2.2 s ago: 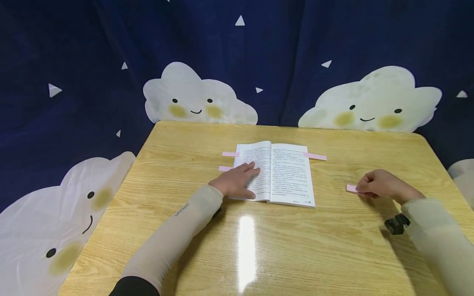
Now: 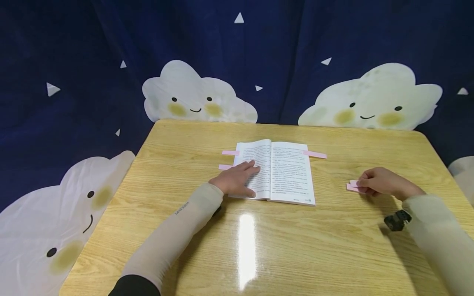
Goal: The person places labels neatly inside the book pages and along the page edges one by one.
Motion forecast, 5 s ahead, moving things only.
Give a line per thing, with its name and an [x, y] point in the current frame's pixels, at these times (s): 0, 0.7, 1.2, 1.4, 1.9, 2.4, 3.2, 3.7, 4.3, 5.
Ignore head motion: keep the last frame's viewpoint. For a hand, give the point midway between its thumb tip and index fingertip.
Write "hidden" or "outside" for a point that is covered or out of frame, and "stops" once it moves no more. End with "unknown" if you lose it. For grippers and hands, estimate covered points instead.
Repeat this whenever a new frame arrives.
pink sticky label: [355, 183] [331, 171] [314, 165] [312, 166] [310, 169] stops
right hand: [359, 186] [335, 174] [318, 168] [316, 168] [314, 172] stops

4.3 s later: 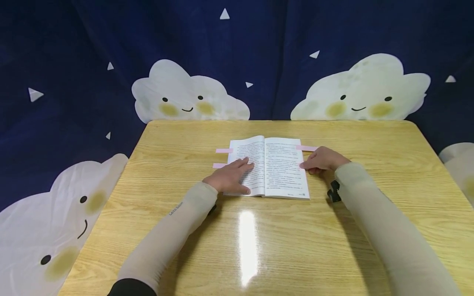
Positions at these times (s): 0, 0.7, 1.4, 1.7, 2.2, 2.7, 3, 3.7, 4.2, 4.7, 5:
right hand: [307, 170] [306, 168] [320, 159] [335, 165] [359, 172] [362, 178] [357, 182] [357, 182] [355, 179] [349, 179] [348, 182]

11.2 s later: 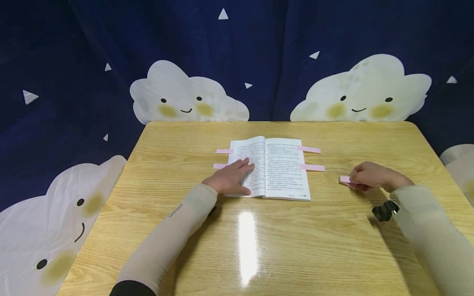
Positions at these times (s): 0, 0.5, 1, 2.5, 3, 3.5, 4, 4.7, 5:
pink sticky label: [347, 179] [347, 178] [347, 178] [311, 188] [310, 190] stops
right hand: [352, 182] [352, 182] [352, 181] [318, 188] [315, 191] stops

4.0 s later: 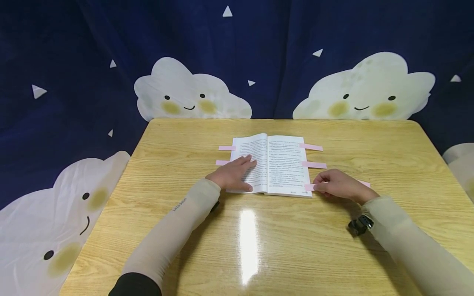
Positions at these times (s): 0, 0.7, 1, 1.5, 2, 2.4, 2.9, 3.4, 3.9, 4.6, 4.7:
pink sticky label: [310, 187] [309, 187] [309, 187] [308, 187] [308, 188] [308, 187] [309, 188] hidden hidden [327, 190] [327, 190]
right hand: [316, 188] [315, 189] [316, 189] [314, 189] [313, 190] [313, 189] [314, 190] [314, 188] [300, 175] [267, 167] [266, 167]

